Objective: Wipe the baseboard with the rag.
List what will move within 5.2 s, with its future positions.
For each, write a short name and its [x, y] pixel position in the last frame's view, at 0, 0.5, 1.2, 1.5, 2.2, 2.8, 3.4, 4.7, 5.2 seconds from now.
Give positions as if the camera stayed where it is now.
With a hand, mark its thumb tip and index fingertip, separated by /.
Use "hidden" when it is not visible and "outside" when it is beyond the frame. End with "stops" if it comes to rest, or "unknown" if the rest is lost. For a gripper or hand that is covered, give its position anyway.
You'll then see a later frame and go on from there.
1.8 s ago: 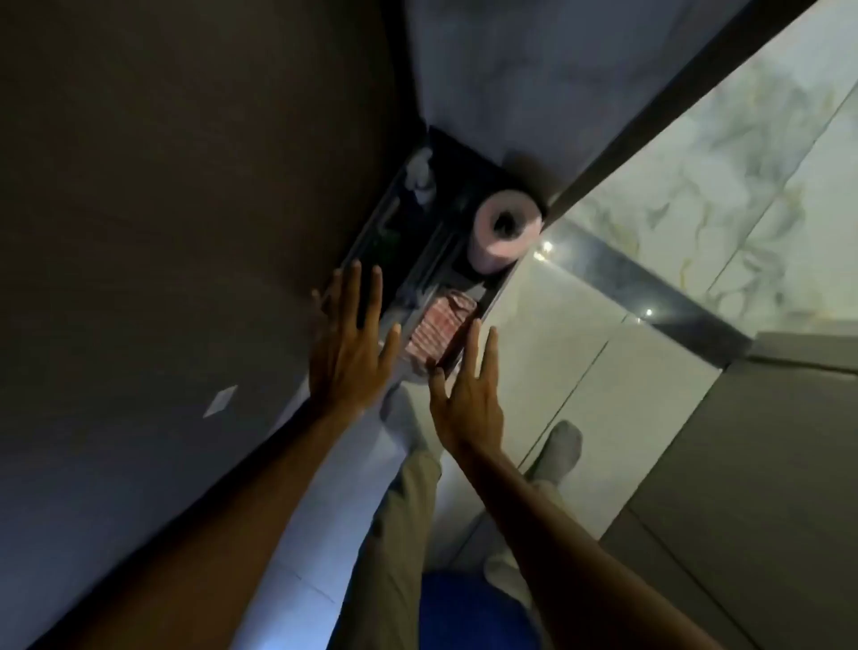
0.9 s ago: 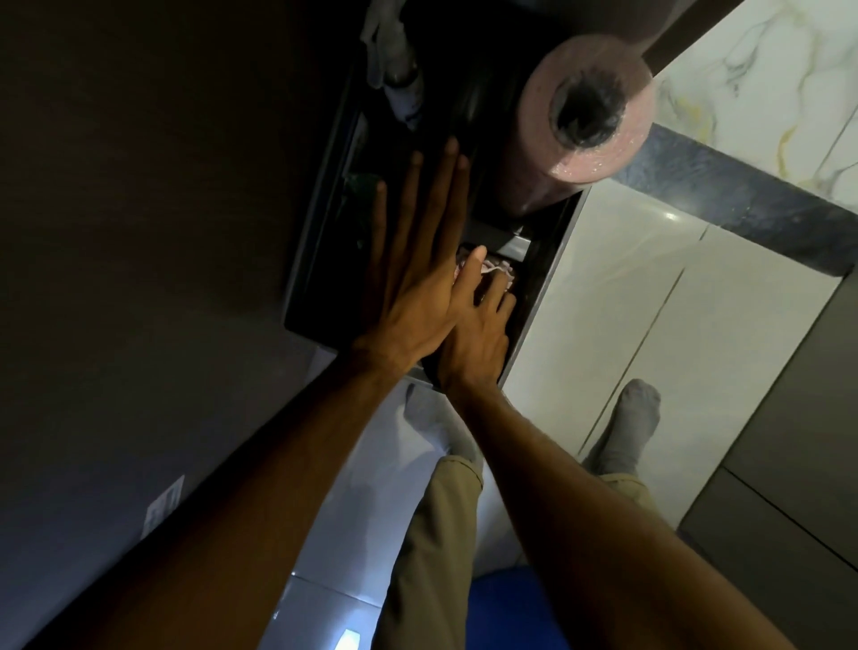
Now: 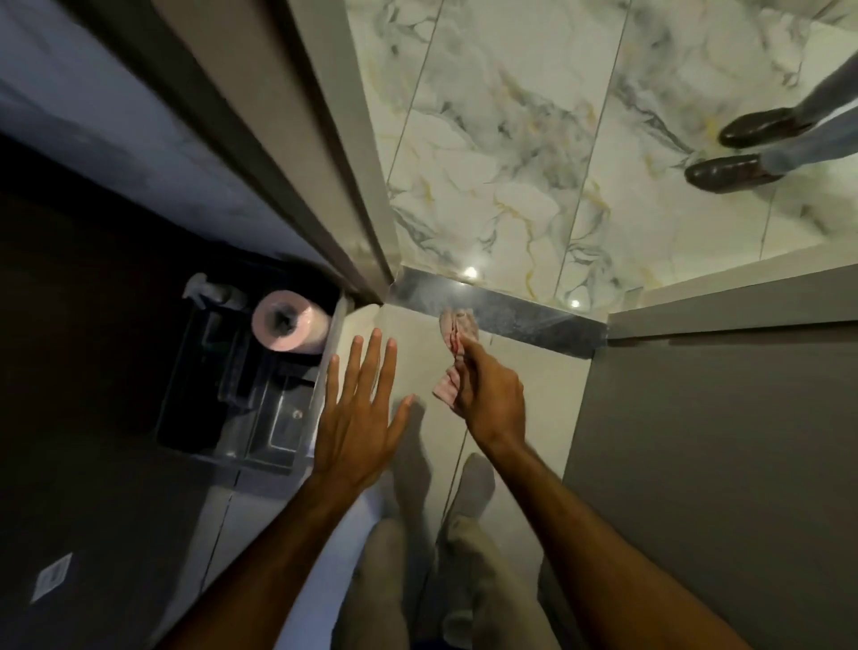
pink checked rag: [456, 354] [473, 284] [442, 280] [419, 290] [428, 275] [418, 283] [485, 310] [556, 328] [579, 323]
left hand: [404, 391]/[380, 342] [436, 340]/[419, 315] [422, 344]/[410, 321] [420, 341]/[405, 321] [414, 339]/[396, 320] [414, 342]/[400, 322] [438, 347]/[432, 322] [468, 351]/[469, 325] [482, 350]/[481, 324]
right hand: [447, 368]/[459, 336] [464, 297]/[473, 280] [431, 295]/[442, 278] [418, 316]/[420, 298] [423, 294]/[425, 270] [416, 309]/[415, 283] [470, 328]/[481, 308] [533, 328]/[558, 322] [558, 320]/[584, 317]

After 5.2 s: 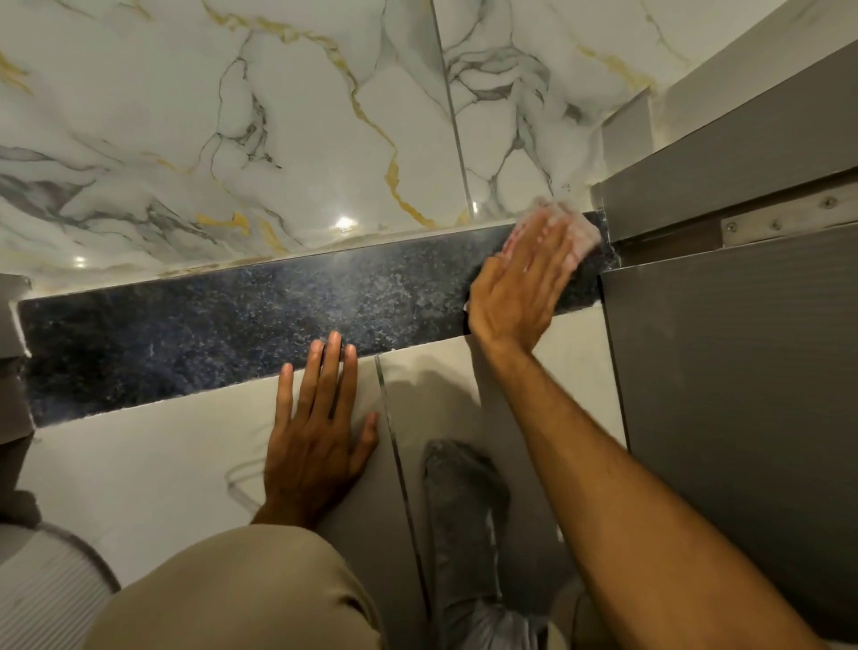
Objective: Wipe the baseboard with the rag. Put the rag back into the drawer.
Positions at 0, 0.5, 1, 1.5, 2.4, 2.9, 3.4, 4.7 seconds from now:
pink checked rag: [552, 239] [514, 238] [473, 290] [420, 290] [202, 303] [143, 306] [75, 344] hidden
left hand: [369, 404]/[339, 344] [368, 405]/[339, 348] [368, 407]/[338, 348] [326, 413]/[294, 358] [250, 475]/[183, 441] [230, 490]/[146, 471] [226, 490]/[147, 472] unknown
right hand: [502, 252]/[555, 219] [479, 281]/[514, 238] [452, 337]/[469, 287] [393, 335]/[409, 279] [212, 357]/[190, 295] [141, 374]/[116, 308] [98, 410]/[69, 344] unknown

